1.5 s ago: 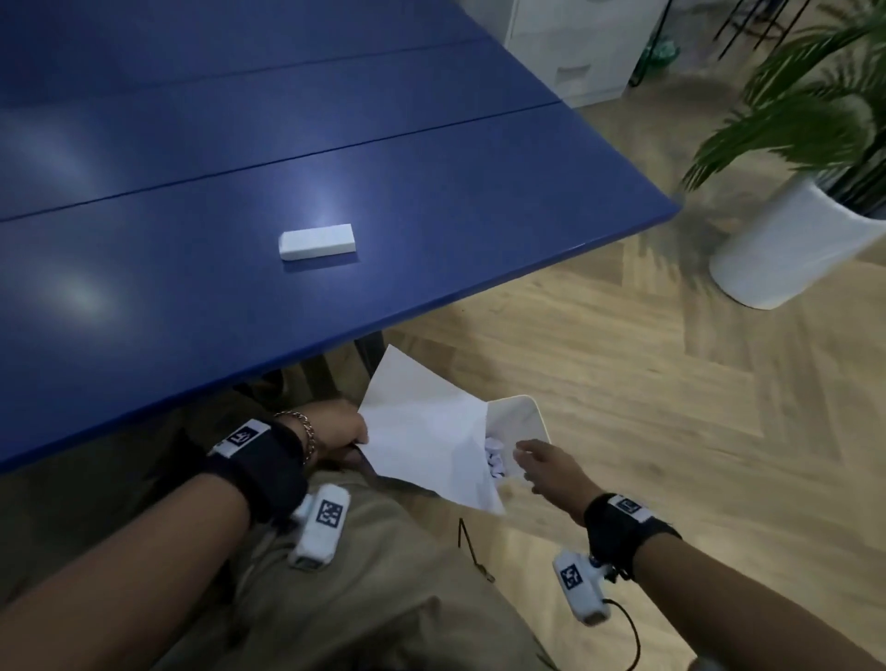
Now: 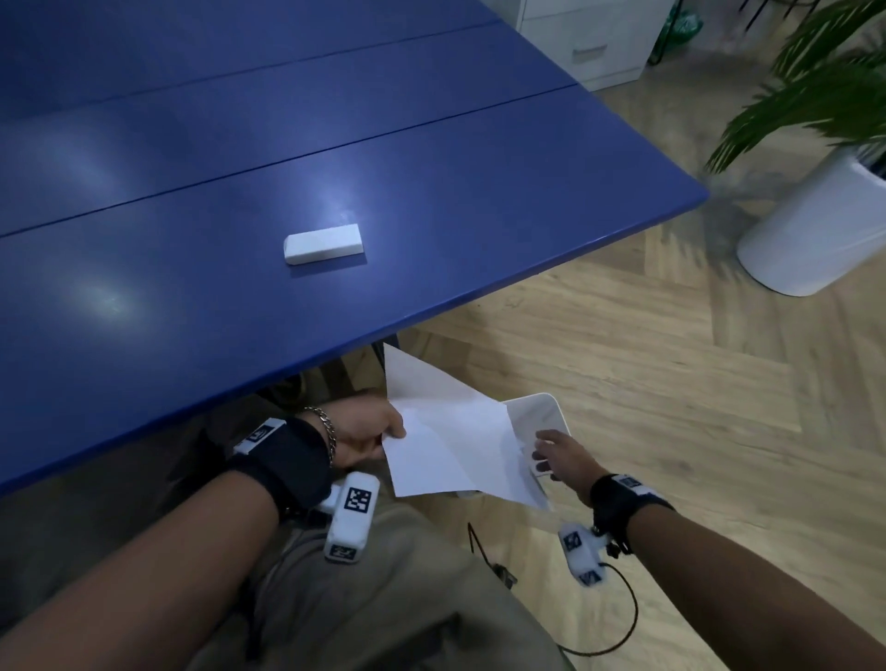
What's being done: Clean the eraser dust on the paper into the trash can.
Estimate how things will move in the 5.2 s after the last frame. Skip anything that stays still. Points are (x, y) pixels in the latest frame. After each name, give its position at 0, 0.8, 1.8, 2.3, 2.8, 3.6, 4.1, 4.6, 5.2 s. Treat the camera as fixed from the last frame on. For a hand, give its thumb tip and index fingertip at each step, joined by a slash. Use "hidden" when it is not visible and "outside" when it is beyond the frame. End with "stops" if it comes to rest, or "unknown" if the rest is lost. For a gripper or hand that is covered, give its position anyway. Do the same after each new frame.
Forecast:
white sheet of paper: (454, 437) (453, 439) (453, 412) (459, 440) (460, 409) (455, 424) (461, 423) (459, 439) (448, 424)
left hand: (395, 436)/(419, 422) (408, 437)/(430, 431) (397, 433)/(421, 424) (388, 432)/(404, 433) (413, 431)/(441, 422) (385, 416)/(389, 409) (363, 378)/(369, 394) (390, 418)/(403, 412) (375, 412)/(393, 401)
right hand: (536, 446)/(531, 443) (457, 398)/(456, 365) (508, 448)/(515, 432) (532, 441)/(528, 432) (470, 446)/(459, 415) (541, 417)/(537, 420) (550, 445)/(534, 435) (493, 381)/(490, 354) (517, 408)/(511, 434)

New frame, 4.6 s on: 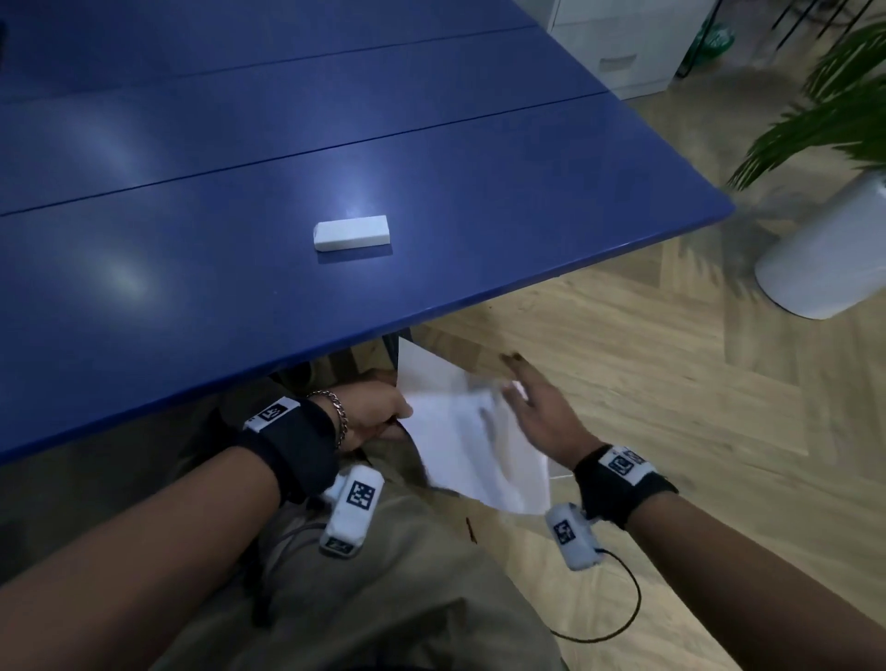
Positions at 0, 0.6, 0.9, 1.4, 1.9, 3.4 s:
white sheet of paper: (469, 436) (458, 421) (446, 430) (453, 454) (204, 301) (30, 269)
left hand: (403, 411)/(415, 406) (389, 403)/(407, 394) (383, 411)/(381, 410) (338, 481)/(360, 456) outside outside
right hand: (506, 381)/(504, 355) (527, 410)/(519, 436) (528, 426)/(534, 439) (573, 434)/(538, 414) (452, 223)/(400, 210) (100, 405)/(149, 330)

